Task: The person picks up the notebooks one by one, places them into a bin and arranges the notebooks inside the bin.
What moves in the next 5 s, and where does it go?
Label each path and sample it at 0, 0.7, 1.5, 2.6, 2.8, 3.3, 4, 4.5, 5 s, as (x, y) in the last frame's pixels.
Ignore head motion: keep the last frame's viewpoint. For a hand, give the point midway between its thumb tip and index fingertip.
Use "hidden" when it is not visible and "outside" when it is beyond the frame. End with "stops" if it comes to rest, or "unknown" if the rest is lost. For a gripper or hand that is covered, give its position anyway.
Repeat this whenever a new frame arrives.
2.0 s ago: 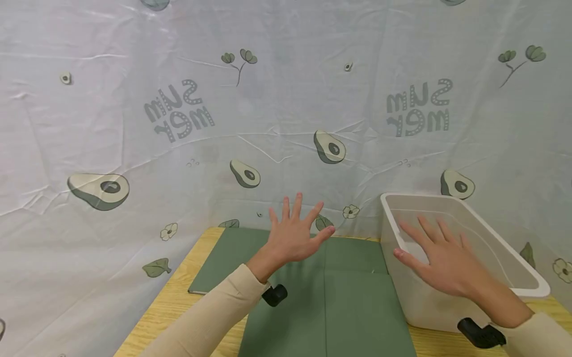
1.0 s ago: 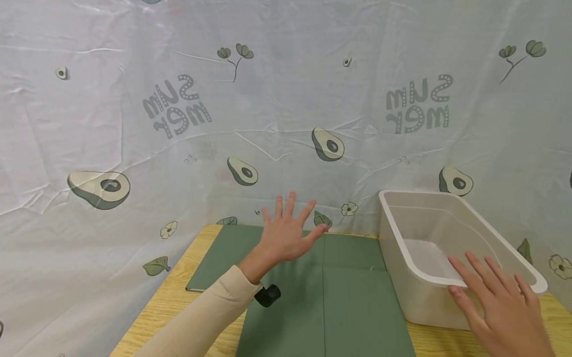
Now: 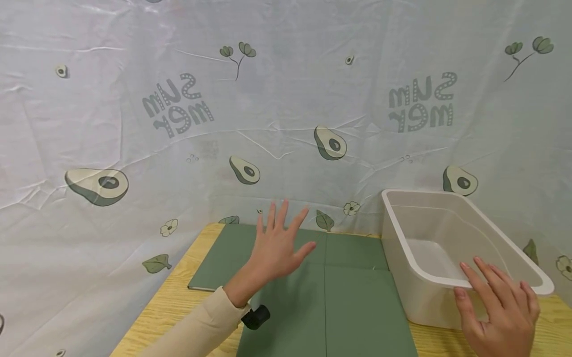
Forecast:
green notebook: (289, 310) (289, 310) (289, 310) (289, 303) (290, 301) (289, 300) (294, 284) (299, 264) (314, 233)
left hand: (304, 227) (280, 274) (279, 284) (247, 251) (255, 258) (259, 266) (262, 249) (263, 230) (271, 204)

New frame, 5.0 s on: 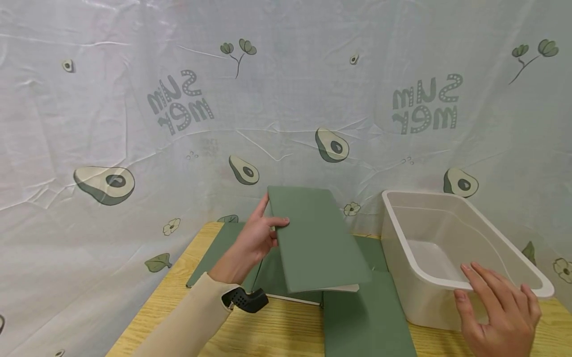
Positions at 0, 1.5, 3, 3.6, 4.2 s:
green notebook: (316, 235) (352, 202) (406, 219) (426, 228) (450, 231)
left hand: (271, 204) (302, 177) (357, 193) (383, 200) (411, 207)

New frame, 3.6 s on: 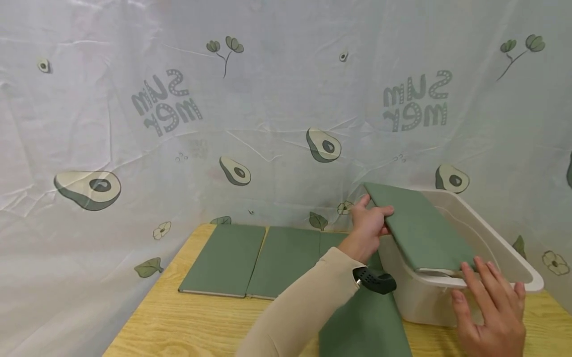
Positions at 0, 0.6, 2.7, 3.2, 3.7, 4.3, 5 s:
green notebook: (417, 226) (441, 228) hidden hidden (424, 255) stops
left hand: (375, 199) (402, 205) unknown

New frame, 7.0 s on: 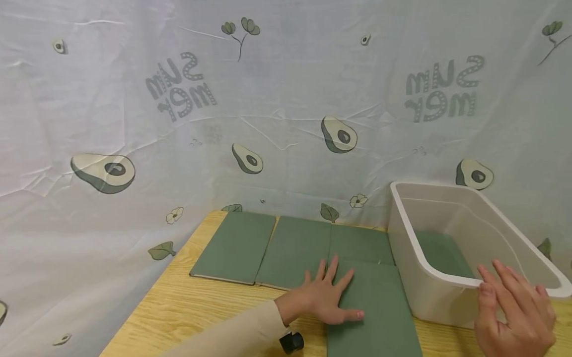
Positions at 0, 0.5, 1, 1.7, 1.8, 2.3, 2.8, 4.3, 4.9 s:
green notebook: (370, 308) (370, 308) (370, 308) (380, 310) (379, 309) (378, 304) (376, 304) (376, 228) (395, 205)
left hand: (352, 286) (353, 291) (343, 256) (312, 246) (318, 250) (333, 266) (335, 269) (324, 192) (329, 175)

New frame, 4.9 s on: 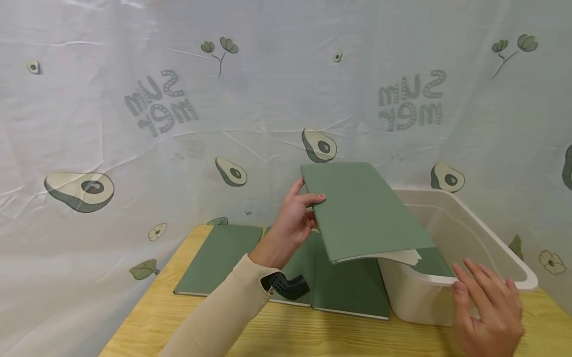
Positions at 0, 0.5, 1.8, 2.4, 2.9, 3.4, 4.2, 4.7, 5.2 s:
green notebook: (362, 209) (371, 205) (416, 227) (427, 232) (424, 243) (421, 254) stops
left hand: (309, 183) (319, 182) (372, 200) (399, 208) unknown

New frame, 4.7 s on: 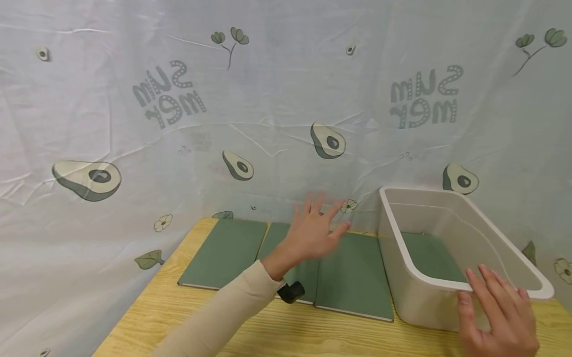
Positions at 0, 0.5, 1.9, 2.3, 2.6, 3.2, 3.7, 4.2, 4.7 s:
left hand: (341, 212) (293, 214) (238, 227) (237, 243) (236, 245) (232, 241) (210, 222) (198, 217) (214, 215)

